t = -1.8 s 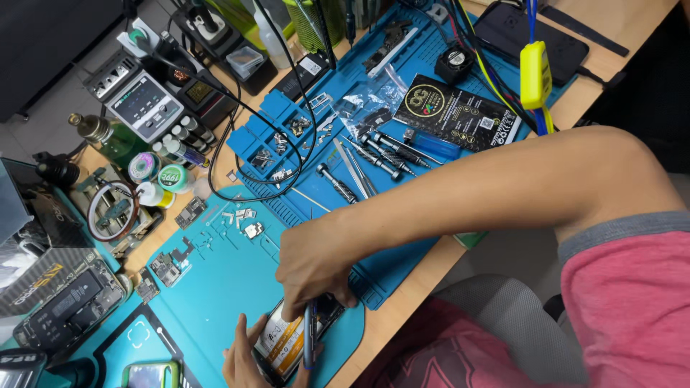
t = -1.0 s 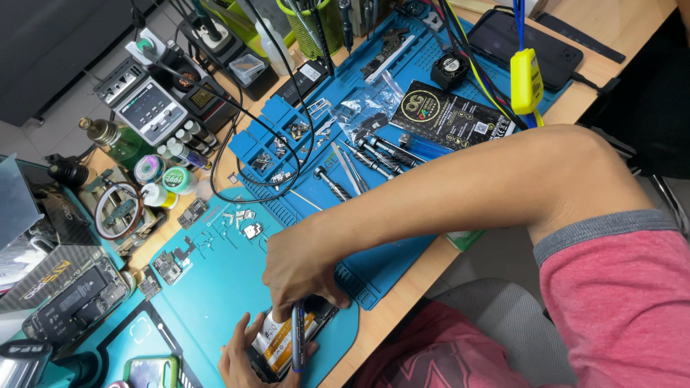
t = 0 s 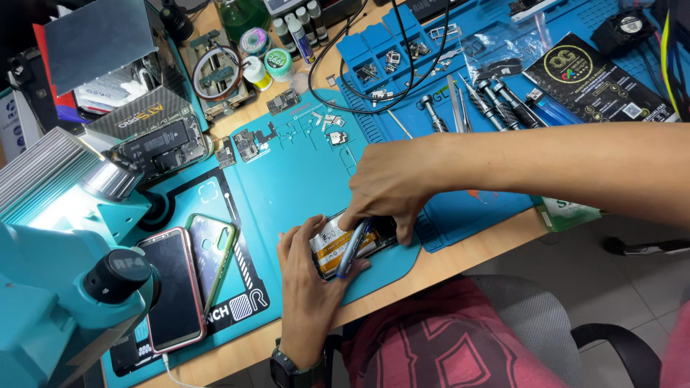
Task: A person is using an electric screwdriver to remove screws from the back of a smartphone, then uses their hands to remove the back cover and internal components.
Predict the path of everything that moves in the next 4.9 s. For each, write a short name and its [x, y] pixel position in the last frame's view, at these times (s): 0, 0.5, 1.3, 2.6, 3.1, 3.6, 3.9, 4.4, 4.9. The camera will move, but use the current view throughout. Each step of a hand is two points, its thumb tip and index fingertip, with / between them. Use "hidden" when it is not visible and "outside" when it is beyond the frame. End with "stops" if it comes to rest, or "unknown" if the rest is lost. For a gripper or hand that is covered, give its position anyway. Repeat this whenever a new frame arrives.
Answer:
grey-blue electric screwdriver: [354, 246] [362, 226] [366, 198] [415, 94] [459, 97] [462, 142] [451, 137] stops
black plastic motherboard cover: [384, 228] [399, 212] hidden [413, 123] stops
left hand: [369, 266]/[323, 225] [368, 267]/[320, 217] [366, 266]/[320, 219] [379, 250]/[363, 210] unknown
right hand: [407, 249]/[363, 227] [410, 236]/[376, 207] [397, 180]/[395, 174] [428, 120]/[436, 100] [490, 131]/[488, 95] [488, 166]/[497, 142] [453, 171]/[453, 155] [367, 211]/[369, 209] [369, 215]/[372, 210]

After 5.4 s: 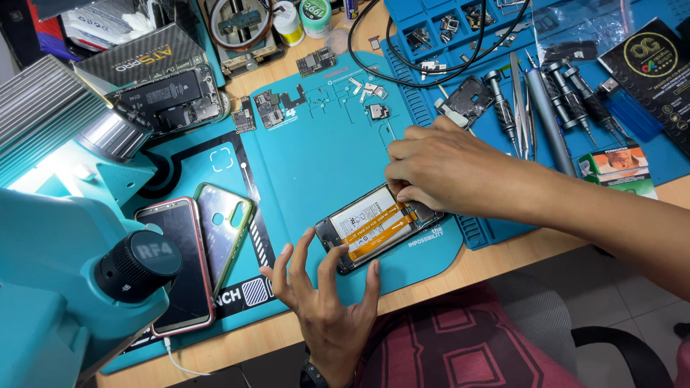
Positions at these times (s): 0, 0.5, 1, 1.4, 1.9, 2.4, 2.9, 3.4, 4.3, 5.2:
left hand: [373, 267]/[347, 258] [374, 267]/[346, 258] [376, 267]/[349, 255] [375, 267]/[347, 256] [375, 268]/[346, 259] [366, 269]/[307, 256] [356, 274]/[285, 283] [360, 271]/[314, 259] [362, 271]/[336, 258] [364, 268]/[339, 256]
right hand: [400, 207]/[409, 201] [400, 206]/[407, 200] [401, 204]/[409, 201] [401, 206]/[407, 202] [405, 203]/[416, 204] [408, 213]/[413, 211] [406, 212]/[412, 211] [403, 207]/[413, 208] [419, 258]/[401, 205] [446, 241]/[414, 213]

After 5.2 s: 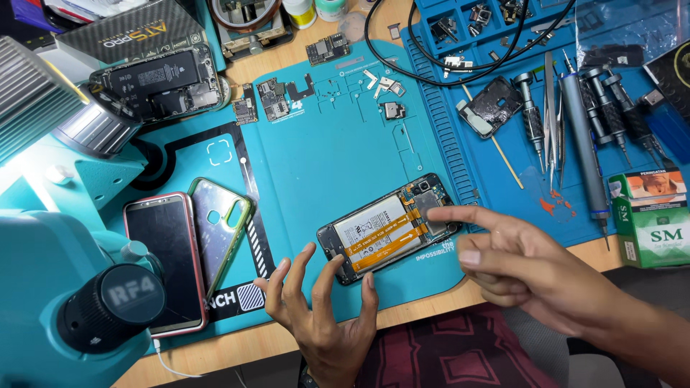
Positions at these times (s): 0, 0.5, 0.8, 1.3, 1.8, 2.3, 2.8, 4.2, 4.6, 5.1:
left hand: [367, 280]/[341, 267] [364, 278]/[340, 266] [367, 279]/[343, 268] [438, 264]/[425, 230] [431, 257]/[424, 215] [424, 259]/[424, 218] [428, 251]/[422, 206] [423, 245]/[416, 199] [429, 253]/[411, 191] [436, 255]/[410, 197]
right hand: [458, 263]/[424, 225] [450, 296]/[423, 237] [449, 297]/[423, 234] [465, 281]/[427, 237] [521, 275]/[538, 249] [518, 258]/[524, 240] [516, 272]/[521, 246] [521, 261]/[523, 244] stops

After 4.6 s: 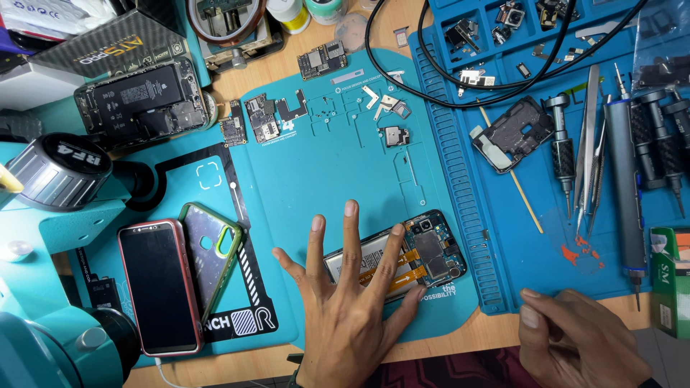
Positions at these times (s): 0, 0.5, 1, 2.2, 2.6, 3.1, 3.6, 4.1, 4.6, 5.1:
left hand: [424, 294]/[405, 233] [430, 301]/[403, 241] [427, 298]/[400, 240] [427, 297]/[400, 238] [420, 312]/[397, 274] [409, 313]/[383, 279] [409, 312]/[373, 269] [398, 305]/[360, 266] [396, 309]/[354, 269] [398, 313]/[360, 275]
right hand: [525, 311]/[528, 293] [528, 311]/[529, 296] [527, 310]/[530, 295] [522, 310]/[527, 292] [522, 305]/[524, 290] [519, 299]/[520, 289] [526, 325]/[526, 302] outside outside outside

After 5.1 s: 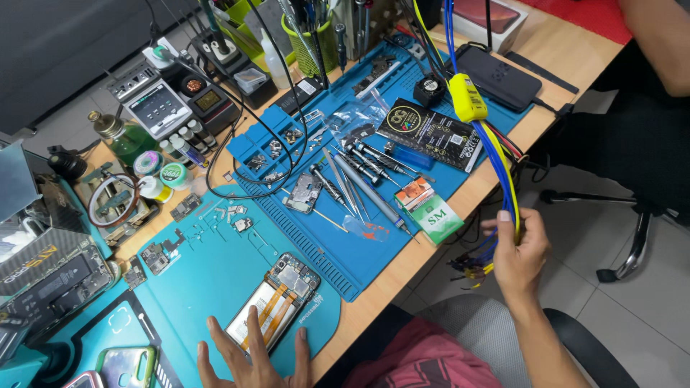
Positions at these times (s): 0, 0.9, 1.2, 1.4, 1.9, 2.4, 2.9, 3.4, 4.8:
blue and yellow power cable bundle: [505, 185] [429, 248] [403, 267] [396, 270] [389, 288] [385, 282] [383, 285] [384, 286] [381, 279]
left hand: [299, 335]/[252, 316] [318, 378]/[395, 357] [303, 384]/[370, 357] outside/[358, 353] outside/[324, 352] outside/[302, 370] outside/[299, 386] outside outside
right hand: [508, 218]/[503, 224] [438, 252]/[425, 220] [417, 307]/[405, 264] [409, 310]/[395, 277] [414, 305]/[403, 267] [421, 313]/[423, 267] [418, 323]/[414, 286] [422, 310]/[443, 261] [401, 312]/[403, 304]

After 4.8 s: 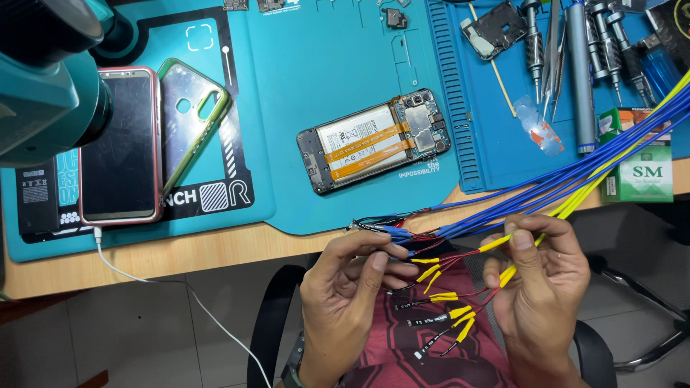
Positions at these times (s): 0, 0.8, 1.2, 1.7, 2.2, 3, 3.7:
blue and yellow power cable bundle: [561, 192] [584, 189] [587, 185] [586, 186] [588, 183] [590, 184] [577, 188]
left hand: [385, 263]/[388, 247] [428, 312]/[392, 222] [413, 289]/[366, 217] [407, 285]/[366, 219] [407, 289]/[368, 225] [409, 303]/[390, 276] [402, 266]/[416, 266]
right hand: [517, 240]/[522, 234] [526, 242]/[520, 220] [489, 277]/[501, 230] [483, 276]/[496, 236] [494, 279]/[502, 245] [479, 284]/[480, 278] [473, 281]/[481, 289]

